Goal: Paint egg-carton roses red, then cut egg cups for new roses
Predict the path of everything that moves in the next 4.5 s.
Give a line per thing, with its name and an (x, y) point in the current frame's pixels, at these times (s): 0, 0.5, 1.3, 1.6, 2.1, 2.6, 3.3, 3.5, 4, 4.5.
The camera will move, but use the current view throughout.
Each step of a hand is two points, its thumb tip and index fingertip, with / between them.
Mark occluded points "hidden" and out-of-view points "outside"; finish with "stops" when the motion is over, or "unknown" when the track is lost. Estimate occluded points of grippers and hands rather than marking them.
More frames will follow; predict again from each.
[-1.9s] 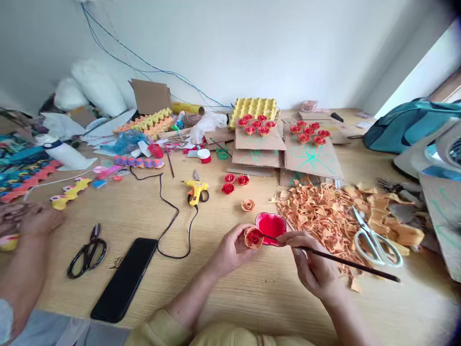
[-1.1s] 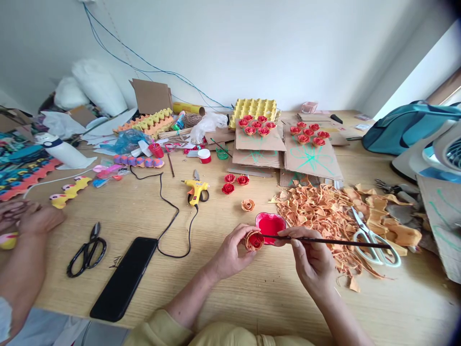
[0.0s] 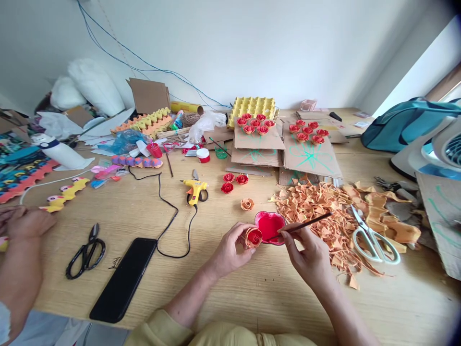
long dark paintbrush: (300, 226) (332, 236) (321, 242) (330, 240) (326, 231) (330, 243) (329, 237) (315, 233) (301, 225) (335, 255)
right hand: (283, 234)/(283, 234) (299, 236)/(296, 233) (289, 242)/(285, 238) (296, 238)/(293, 233) (297, 232)/(295, 231) (298, 240)/(294, 238) (300, 237)/(294, 235) (292, 235)/(286, 235) (286, 234)/(283, 234) (295, 245)/(290, 244)

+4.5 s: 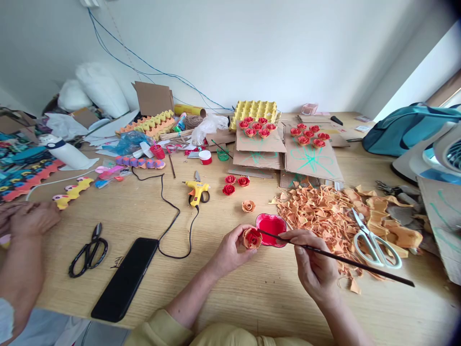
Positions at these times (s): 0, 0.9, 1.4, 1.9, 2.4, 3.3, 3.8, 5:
partly painted egg-carton rose: (252, 238) (250, 237) (247, 235) (245, 232) (248, 236) (250, 240) stops
long dark paintbrush: (335, 257) (327, 254) (322, 238) (300, 233) (334, 245) (319, 268) (320, 257) (317, 284)
right hand: (296, 247)/(291, 245) (292, 248)/(288, 245) (292, 239)/(288, 234) (281, 239)/(280, 238) (299, 241)/(296, 236) (283, 253)/(279, 250) (286, 250)/(281, 247) (284, 261)/(274, 259)

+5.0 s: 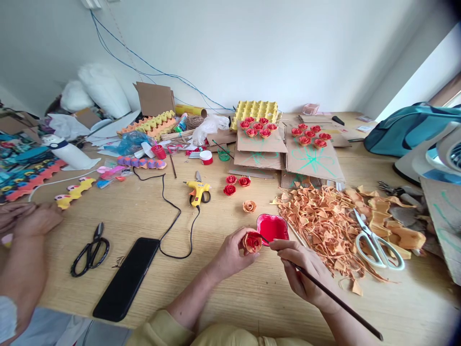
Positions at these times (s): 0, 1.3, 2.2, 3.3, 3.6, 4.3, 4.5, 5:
long dark paintbrush: (319, 285) (335, 242) (324, 261) (325, 269) (321, 279) (316, 275) (319, 283) (321, 275)
right hand: (285, 262)/(275, 260) (301, 239)/(298, 235) (287, 251)/(284, 248) (287, 256)/(282, 252) (284, 261)/(276, 256) (279, 258)/(277, 255) stops

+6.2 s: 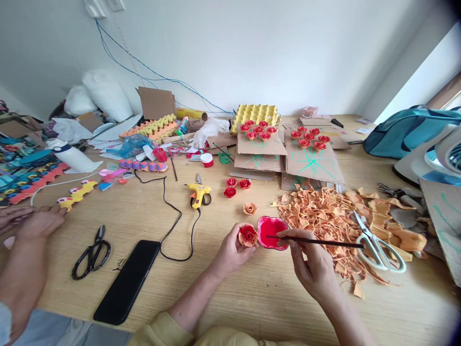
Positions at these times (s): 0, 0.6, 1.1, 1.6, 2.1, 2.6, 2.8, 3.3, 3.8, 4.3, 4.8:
partly painted egg-carton rose: (248, 235) (251, 242) (251, 242) (250, 241) (251, 242) (250, 241) (251, 242) (250, 239) (249, 238) (253, 244) (253, 244)
long dark paintbrush: (315, 241) (330, 267) (325, 271) (322, 270) (329, 277) (313, 275) (325, 278) (326, 267) (325, 267) (330, 259) (334, 253)
left hand: (261, 249)/(253, 231) (259, 254)/(259, 236) (258, 253)/(259, 237) (254, 250)/(256, 235) (256, 253)/(258, 235) (255, 251)/(258, 236) (256, 252)/(258, 236) (256, 251)/(257, 234) (256, 251)/(254, 234) (262, 257)/(261, 236) (261, 256)/(260, 236)
right hand: (291, 243)/(284, 236) (290, 257)/(285, 252) (287, 259)/(281, 257) (287, 259)/(281, 257) (289, 260)/(282, 258) (281, 261)/(274, 259) (287, 261)/(280, 259) (288, 259)/(283, 256) (288, 258)/(283, 254) (292, 251)/(288, 250) (298, 247)/(296, 243)

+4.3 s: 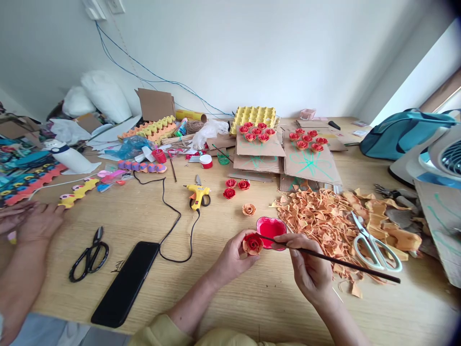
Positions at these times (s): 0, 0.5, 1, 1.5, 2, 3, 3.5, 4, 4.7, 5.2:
partly painted egg-carton rose: (252, 244) (252, 244) (250, 243) (244, 235) (240, 232) (239, 231) (243, 235) (246, 237) (247, 240) (249, 241)
long dark paintbrush: (328, 259) (332, 252) (317, 230) (324, 228) (305, 230) (306, 225) (313, 234) (335, 263) (323, 269) (330, 272)
left hand: (262, 257)/(260, 237) (261, 256)/(259, 236) (258, 253)/(256, 236) (256, 245)/(248, 230) (249, 242)/(244, 225) (251, 242)/(243, 223) (254, 244)/(247, 229) (259, 247)/(251, 232) (261, 249)/(254, 235) (261, 251)/(256, 238)
right hand: (291, 251)/(287, 250) (296, 247)/(294, 243) (302, 232)/(299, 233) (305, 231)/(301, 229) (290, 236)/(285, 236) (293, 233)/(288, 238) (297, 238)/(287, 232) (297, 252)/(287, 245) (289, 257)/(279, 252) (293, 257)/(282, 252)

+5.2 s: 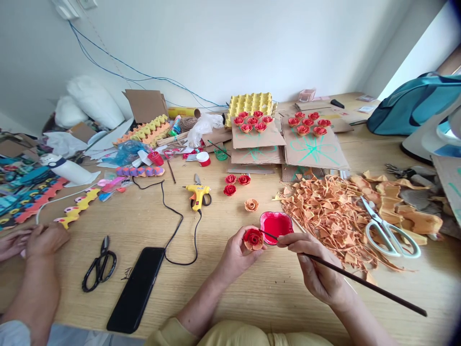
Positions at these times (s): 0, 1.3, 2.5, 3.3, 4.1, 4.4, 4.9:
long dark paintbrush: (341, 271) (332, 256) (341, 269) (342, 266) (311, 236) (304, 235) (350, 279)
left hand: (266, 249)/(260, 235) (266, 253)/(263, 229) (262, 250)/(258, 222) (260, 248)/(256, 222) (260, 243)/(253, 226) (259, 244)/(252, 227) (261, 247)/(257, 228)
right hand: (300, 255)/(287, 252) (298, 251)/(287, 248) (302, 257)/(290, 254) (302, 257)/(291, 254) (290, 240)/(283, 239) (287, 240)/(282, 239) (303, 260)/(292, 256)

